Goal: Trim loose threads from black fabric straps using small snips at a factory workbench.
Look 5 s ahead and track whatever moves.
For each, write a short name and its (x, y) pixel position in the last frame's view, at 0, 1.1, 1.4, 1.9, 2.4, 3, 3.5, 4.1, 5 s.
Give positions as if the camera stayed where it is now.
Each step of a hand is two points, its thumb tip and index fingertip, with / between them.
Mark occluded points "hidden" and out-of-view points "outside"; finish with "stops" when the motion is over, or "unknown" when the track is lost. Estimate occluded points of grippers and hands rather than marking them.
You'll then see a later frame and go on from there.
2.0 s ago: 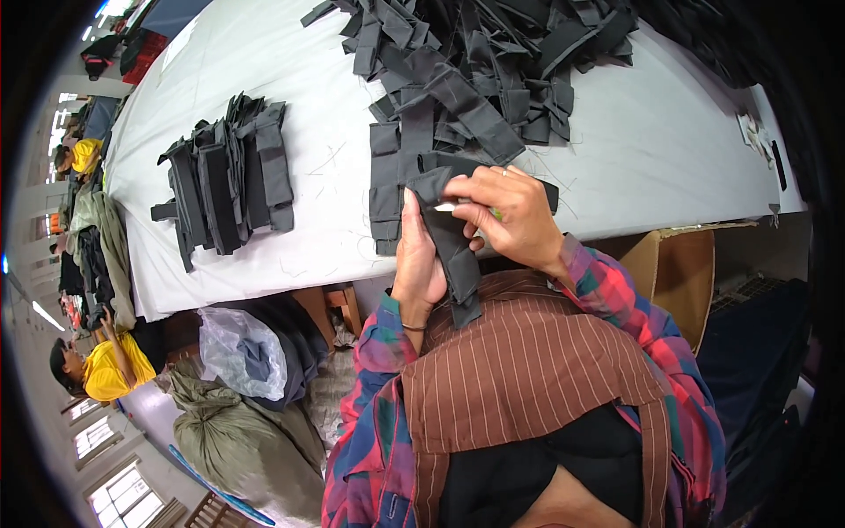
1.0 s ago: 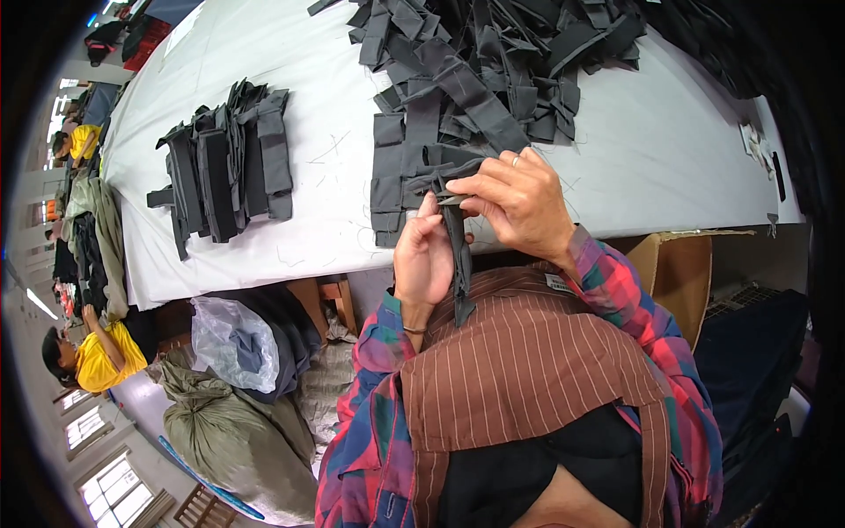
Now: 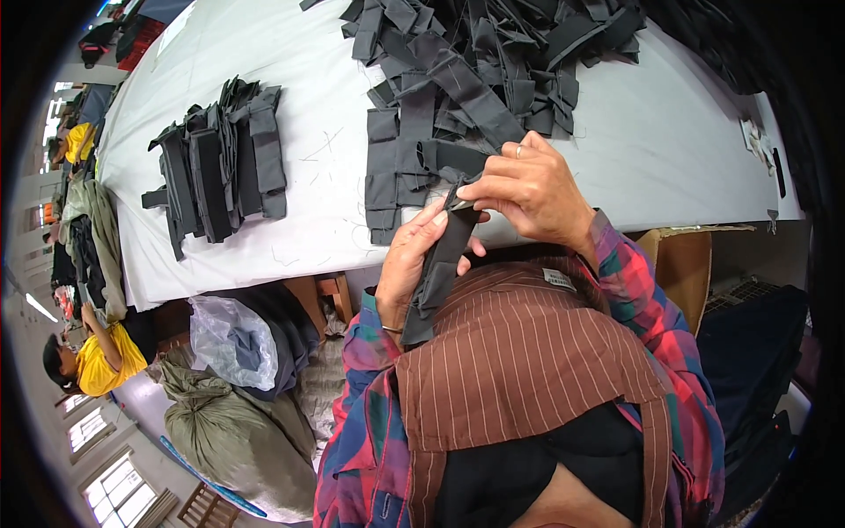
black fabric strap: (442, 261) (433, 254) (437, 220) (422, 218) (403, 185) (412, 197) (434, 206) (421, 210) (433, 207)
small thread snips with yellow-green tie: (473, 202) (504, 195) (522, 190) (501, 195) (470, 240) (475, 188) (478, 143) (437, 206) (458, 169)
left hand: (442, 211)/(467, 191) (443, 230)/(447, 189) (424, 242)/(432, 186) (420, 233)/(443, 177) (406, 199)/(429, 189) (448, 224)/(446, 205) (435, 235)/(431, 220) (428, 225)/(420, 213) (434, 235)/(425, 224)
right hand: (479, 204)/(471, 192) (480, 218)/(482, 201) (493, 222)/(506, 207) (470, 222)/(477, 214) (441, 251)/(448, 248) (447, 194)/(437, 180) (441, 160)/(442, 153) (444, 213)/(440, 197) (468, 172)/(467, 156)

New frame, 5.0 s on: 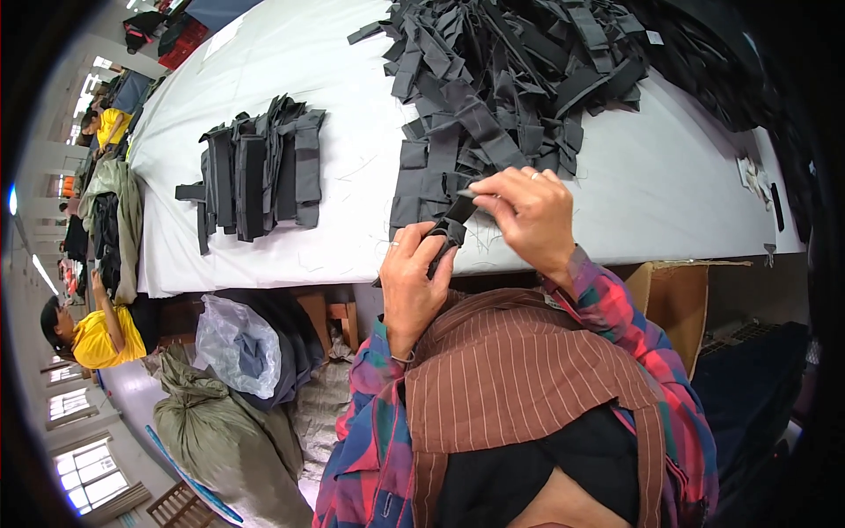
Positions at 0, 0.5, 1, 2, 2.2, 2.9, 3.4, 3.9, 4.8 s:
black fabric strap: (452, 227) (425, 172) (429, 207) (400, 208) (403, 210) (412, 214) (416, 219) (420, 220) (415, 224)
small thread snips with yellow-green tie: (475, 195) (492, 248) (484, 265) (490, 242) (490, 230) (482, 224) (483, 226) (485, 226) (457, 223)
left hand: (450, 252)/(444, 241) (428, 233)/(406, 212) (415, 223)/(413, 215) (404, 226)/(392, 202) (422, 235)/(398, 201) (436, 244)/(411, 211) (443, 248)/(415, 215) stops
right hand: (484, 198)/(483, 184) (491, 238)/(476, 227) (496, 252)/(480, 239) (479, 252)/(471, 235) (482, 234)/(481, 222) (480, 229)/(480, 220) (482, 231)/(484, 222) (484, 232)/(486, 223) (461, 230)/(463, 223)

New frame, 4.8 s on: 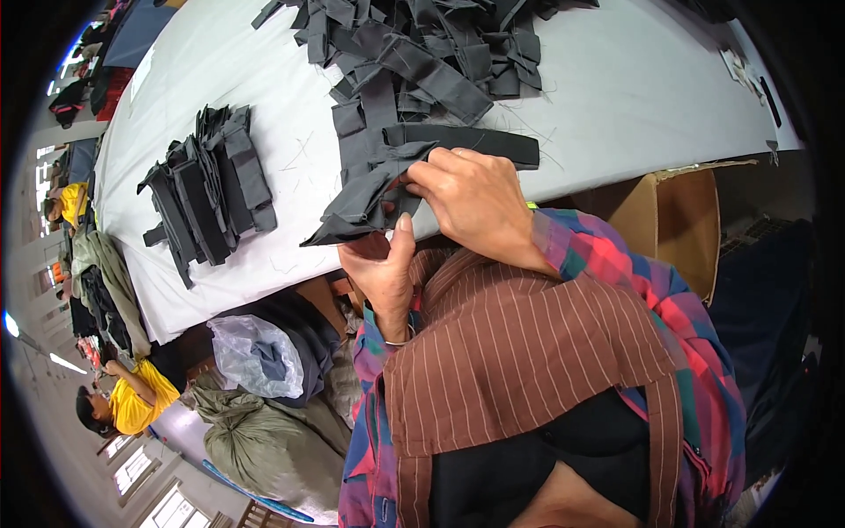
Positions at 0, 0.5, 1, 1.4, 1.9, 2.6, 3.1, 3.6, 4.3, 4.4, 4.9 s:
black fabric strap: (366, 198) (362, 197) (394, 198) (410, 205) (413, 206) (424, 212) (433, 217) (429, 230) (425, 248) (427, 248) (425, 257)
small thread snips with yellow-green tie: (412, 182) (414, 178) (446, 166) (433, 165) (432, 167) (421, 181) (423, 184) (428, 155) (446, 176) (447, 173) (455, 191)
left hand: (407, 220)/(363, 192) (408, 212)/(369, 183) (387, 198)/(371, 181) (399, 197)/(386, 185) (399, 197)/(383, 184) unknown
right hand: (418, 189)/(419, 181) (426, 181)/(423, 175) (447, 172)/(435, 161) (445, 168)/(428, 150) (445, 167)/(428, 152) (428, 182)/(414, 169) (434, 183)/(420, 173) (440, 158)/(428, 143) (457, 173)/(447, 164) (459, 172)/(448, 163) (469, 194)/(458, 180)

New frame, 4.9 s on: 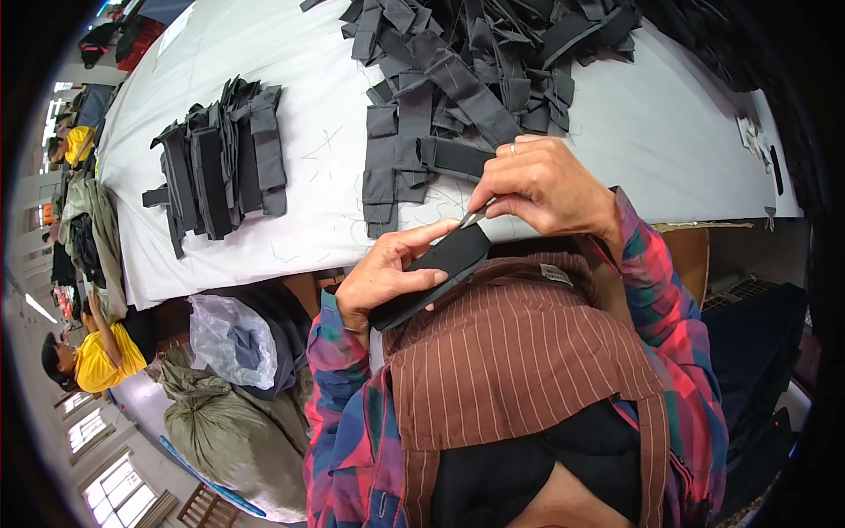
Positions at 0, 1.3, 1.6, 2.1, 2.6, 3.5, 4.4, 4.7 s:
black fabric strap: (434, 271) (451, 260) (445, 262) (448, 265) (451, 265) (438, 266) (447, 265) (458, 226)
small thread snips with yellow-green tie: (478, 213) (495, 223) (473, 248) (456, 248) (458, 247) (482, 243) (468, 209) (502, 162)
left hand: (443, 278)/(457, 223) (424, 242)/(448, 239) (447, 259)/(433, 209) (453, 264)/(438, 210) (451, 266)/(441, 214) (434, 269)/(433, 222) (443, 264)/(431, 219) (465, 248)/(431, 189)
right hand: (491, 218)/(484, 203) (495, 228)/(481, 213) (481, 251)/(468, 239) (466, 248)/(457, 239) (467, 247)/(458, 238) (485, 245)/(480, 238) (463, 224)/(463, 203) (473, 171)/(485, 163)

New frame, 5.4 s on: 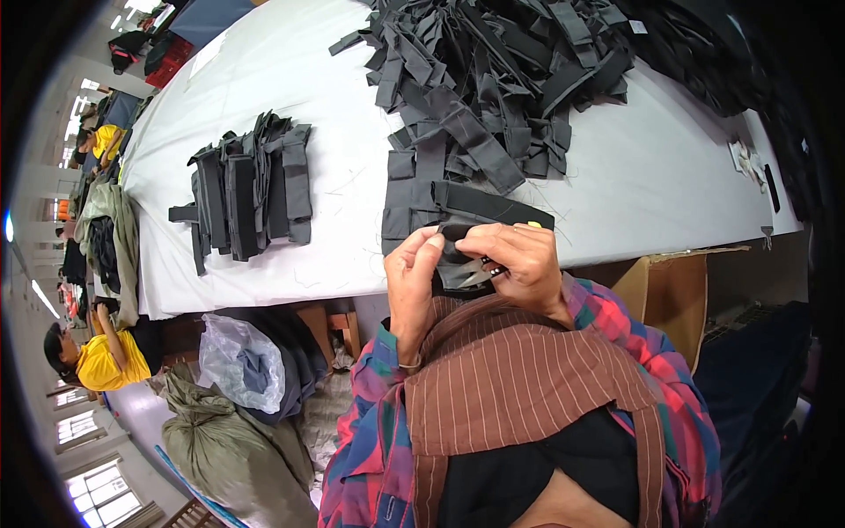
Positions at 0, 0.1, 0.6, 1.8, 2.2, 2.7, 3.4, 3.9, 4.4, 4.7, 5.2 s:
black fabric strap: (454, 257) (455, 259) (459, 267) (462, 275) (443, 270) (444, 272) (446, 275) (450, 273) (435, 244) (429, 238) (432, 237)
small thread snips with yellow-green tie: (483, 271) (482, 269) (473, 233) (473, 248) (486, 240) (483, 249) (503, 232) (495, 246) (493, 242) (484, 258) (481, 260)
left hand: (441, 236)/(450, 234) (445, 238)/(452, 235) (449, 250)/(454, 255) (453, 260)/(456, 270) (432, 251)/(434, 259) (427, 247)/(433, 258) (427, 248)/(440, 256) (434, 252)/(449, 251) (429, 268)/(406, 258) (432, 269)/(403, 266) (444, 269)/(411, 268)
right hand: (487, 260)/(467, 243) (487, 258)/(465, 241) (481, 239)/(476, 221) (484, 254)/(479, 239) (494, 246)/(490, 231) (492, 254)/(483, 239) (489, 248)/(492, 233) (476, 251)/(478, 248) (483, 251)/(477, 229) (474, 267)/(469, 250) (472, 268)/(473, 257)

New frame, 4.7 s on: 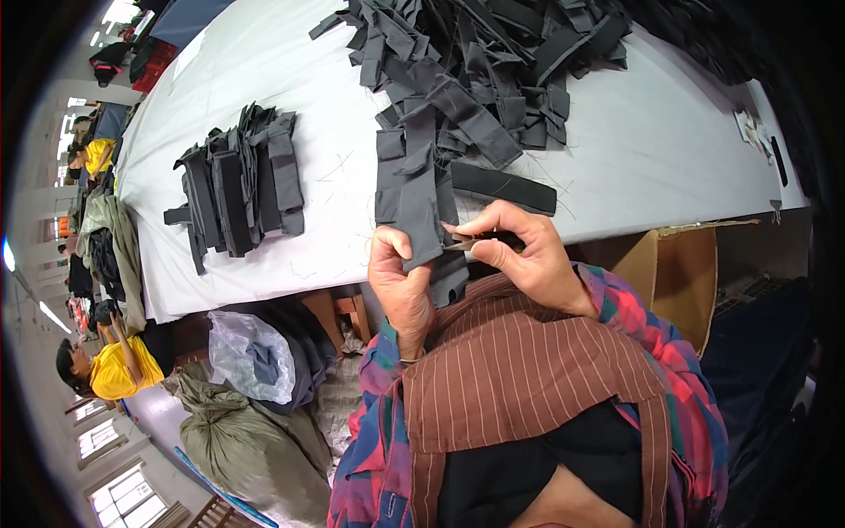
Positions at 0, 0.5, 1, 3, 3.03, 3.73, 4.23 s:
small thread snips with yellow-green tie: (481, 240) (478, 242) (476, 238) (484, 253) (482, 254) (506, 238) (486, 263)
left hand: (428, 253)/(397, 252) (440, 253)/(405, 253) (434, 247)/(402, 250) (449, 253)/(428, 247) (449, 253)/(428, 246) (457, 258)/(434, 252) (431, 246)/(426, 230)
right hand: (470, 250)/(464, 232) (468, 251)/(469, 239) (470, 245)/(472, 236) (485, 251)/(482, 238) (485, 254)/(484, 246) (478, 245)/(479, 234) (477, 270)/(468, 263)

